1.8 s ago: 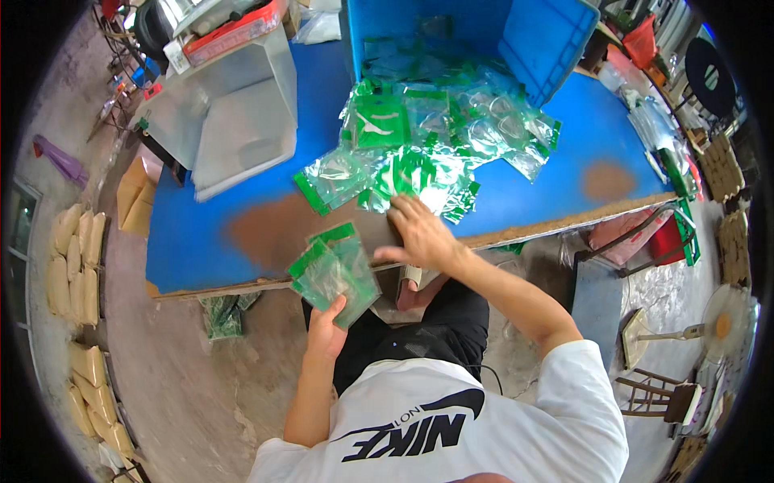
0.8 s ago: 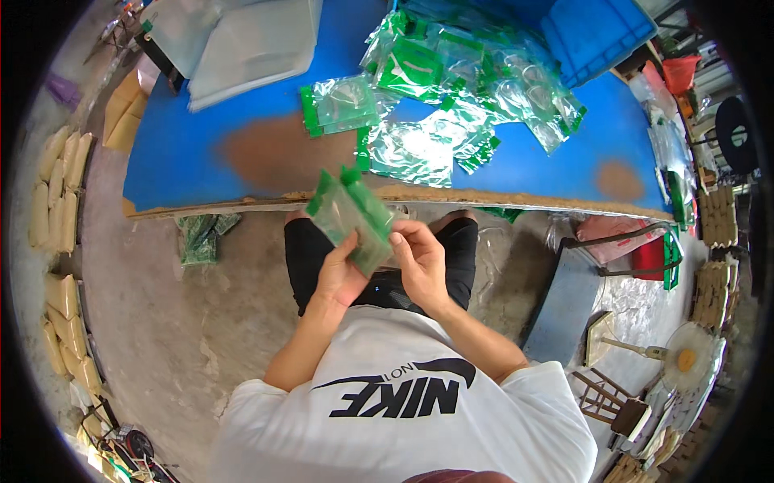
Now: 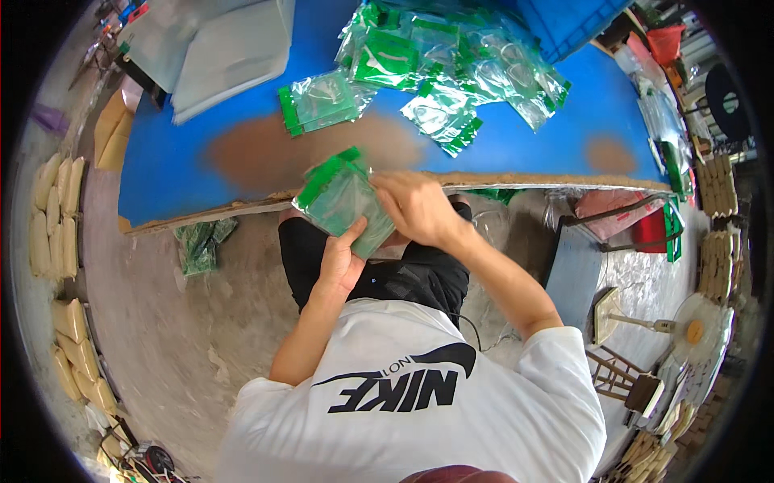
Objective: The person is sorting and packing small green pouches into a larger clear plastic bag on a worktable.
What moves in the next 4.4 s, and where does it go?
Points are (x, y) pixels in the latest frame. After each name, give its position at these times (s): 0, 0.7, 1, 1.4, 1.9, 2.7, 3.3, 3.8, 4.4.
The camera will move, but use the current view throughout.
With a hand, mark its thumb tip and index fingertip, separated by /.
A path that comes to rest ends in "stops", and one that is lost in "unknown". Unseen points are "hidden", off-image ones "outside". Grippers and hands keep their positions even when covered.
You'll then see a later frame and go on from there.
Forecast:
stack of green pouches: (345, 203) (332, 205) (312, 212) (292, 209) (304, 209) (307, 213) (286, 203) (298, 219) (287, 211)
small green and clear pouch: (319, 103) (319, 103) (319, 103) (317, 131) (323, 127) hidden hidden hidden hidden
left hand: (360, 218)/(361, 203) (335, 230)/(330, 207) (315, 235)/(312, 214) (299, 236)/(302, 215) (312, 230)/(312, 209) (311, 239)/(309, 216) (278, 230)/(289, 214) (294, 246)/(301, 228) (282, 236)/(291, 219)
right hand: (390, 188)/(388, 172) (383, 132)/(388, 134) (340, 172)/(353, 178) (330, 155)/(333, 124) (346, 148)/(343, 125) (354, 140)/(371, 95) (347, 62)/(359, 63) (366, 130)/(354, 100) (346, 200)/(351, 166)

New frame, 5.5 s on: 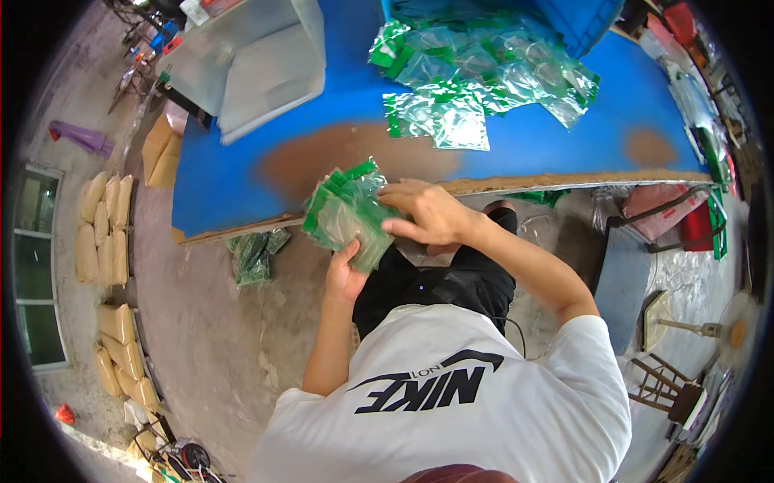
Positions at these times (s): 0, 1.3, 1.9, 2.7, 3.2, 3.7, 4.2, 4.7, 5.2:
stack of green pouches: (351, 215) (354, 208) (346, 206) (354, 212) (347, 229) (366, 223) (374, 222) (363, 215) (354, 213)
left hand: (353, 243)/(353, 224) (349, 240)/(359, 215) (339, 240)/(349, 216) (333, 251)/(346, 223) (336, 262)/(349, 230) (352, 259)/(367, 234) (361, 252)/(376, 222) (353, 250)/(367, 221) (346, 250)/(362, 221)
right hand: (390, 222)/(386, 180) (391, 173)/(388, 163) (388, 177)/(387, 155) (439, 118)/(446, 108) (428, 99)/(468, 95) (459, 170)/(472, 140) (430, 159)/(434, 130) (416, 134)/(417, 115) (417, 114)/(426, 85)

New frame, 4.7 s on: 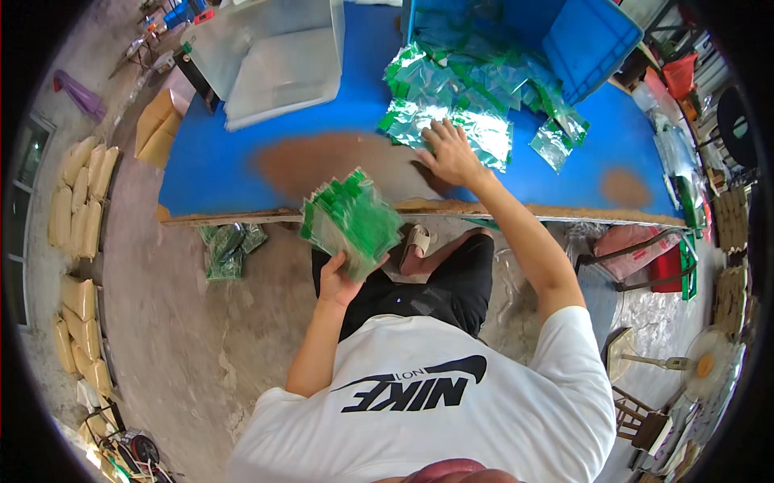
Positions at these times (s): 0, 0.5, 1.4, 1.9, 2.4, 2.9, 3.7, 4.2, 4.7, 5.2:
stack of green pouches: (351, 222) (344, 219) (346, 221) (338, 213) (373, 147) (369, 152) (360, 152) (387, 130) (440, 127) (418, 124)
left hand: (339, 255)/(353, 229) (332, 254)/(349, 228) (339, 253)/(352, 226) (331, 247)/(341, 222) (379, 185)/(371, 143) (373, 170)/(339, 115) (343, 101)/(341, 103) (362, 108)/(359, 101) (418, 170)/(369, 123) (417, 162)/(402, 126)
right hand: (413, 152)/(417, 134) (416, 133)/(429, 107) (406, 198)/(388, 189) (430, 134)/(430, 126) (387, 184)/(413, 120) (377, 181)/(403, 127) (373, 179)/(397, 123) (391, 165)/(416, 120) (429, 146)/(440, 128) (413, 145)/(416, 128)

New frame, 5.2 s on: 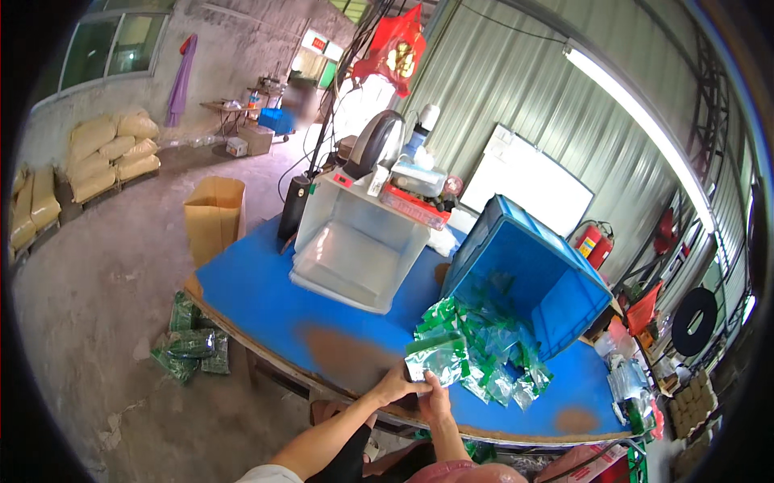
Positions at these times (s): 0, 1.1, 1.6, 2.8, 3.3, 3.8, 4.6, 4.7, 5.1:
stack of green pouches: (437, 360) (441, 381) (435, 390) (429, 392) (429, 389) (436, 386) (395, 378) (390, 386) (419, 379)
large clear plastic bag: hidden hidden hidden (334, 267) (340, 268) (374, 273) (372, 360) (384, 377) (429, 389)
left hand: (430, 387)/(425, 358) (420, 399)/(416, 366) (418, 383)/(405, 344) (332, 287)/(323, 285) (332, 274)/(324, 279) (392, 241)/(382, 234) (383, 342)/(372, 343) (391, 366)/(381, 368) (470, 406)/(481, 388)
right hand: (426, 374)/(429, 362) (428, 399)/(460, 360) (421, 385)/(434, 362) (448, 390)/(433, 384) (455, 388)/(438, 383) (449, 383)/(431, 379) (389, 365)/(372, 362) (386, 364)/(370, 362) (410, 376)/(399, 369)

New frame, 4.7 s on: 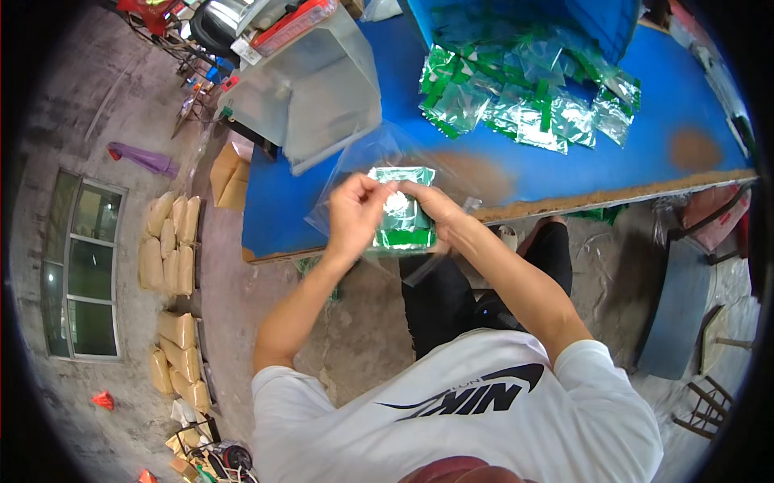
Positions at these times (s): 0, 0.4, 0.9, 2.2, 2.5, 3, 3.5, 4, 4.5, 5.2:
stack of green pouches: (402, 210) (393, 203) (422, 225) (399, 206) (395, 200) (379, 192) (363, 189) (321, 197) stops
large clear plastic bag: (393, 203) (412, 209) (446, 212) (424, 211) (429, 208) (397, 219) (379, 223) (333, 224) stops
stack of green pouches: hidden hidden hidden hidden hidden hidden hidden (424, 199) (425, 225) (428, 229)
left hand: (390, 186)/(384, 195) (498, 193)/(498, 160) (536, 193)/(531, 184) (366, 214)/(378, 205) (370, 220)/(374, 211) (338, 192)/(319, 171) (370, 206)/(364, 177) (424, 251)/(438, 252) (439, 246)/(442, 239) (431, 251)/(432, 244)
right hand: (399, 180)/(389, 186) (402, 192)/(404, 182) (417, 201)/(414, 179) (459, 160)/(412, 184) (412, 178)/(382, 194) (416, 308)/(406, 311) (451, 130)/(459, 100) (446, 225)/(445, 197) (453, 221)/(435, 208) (491, 203)/(500, 166)

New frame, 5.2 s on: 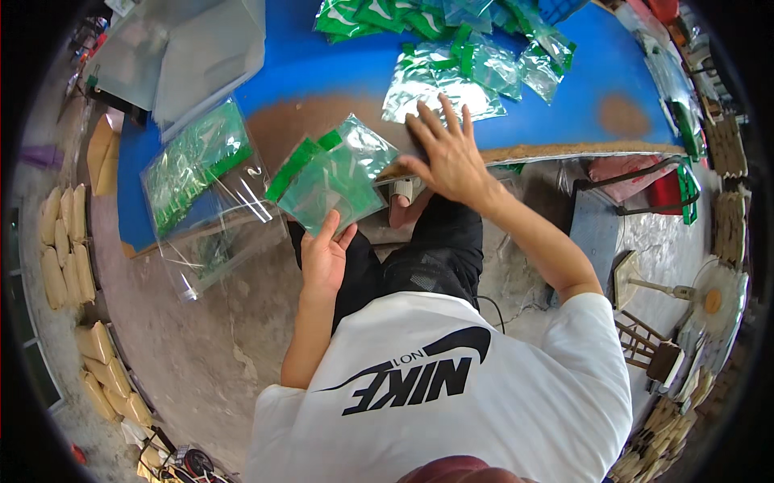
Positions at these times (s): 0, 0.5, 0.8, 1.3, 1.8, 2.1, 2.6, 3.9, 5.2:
stack of green pouches: (324, 190) (314, 201) (314, 196) (348, 183) (341, 193) (333, 205) (323, 196) (324, 197) (368, 202)
left hand: (330, 215)/(330, 206) (319, 230)/(317, 218) (328, 218)/(330, 206) (356, 212)/(359, 199) (349, 217)/(351, 200) (342, 225)/(342, 206) (338, 222)/(334, 202) (335, 227)/(333, 203) (370, 235)/(370, 208)
right hand: (401, 157)/(414, 115) (353, 192)/(348, 142) (363, 186)/(349, 165) (451, 125)/(462, 108) (380, 139)/(395, 112) (403, 123)/(406, 104) (379, 173)/(358, 157) (400, 173)/(382, 168) outside

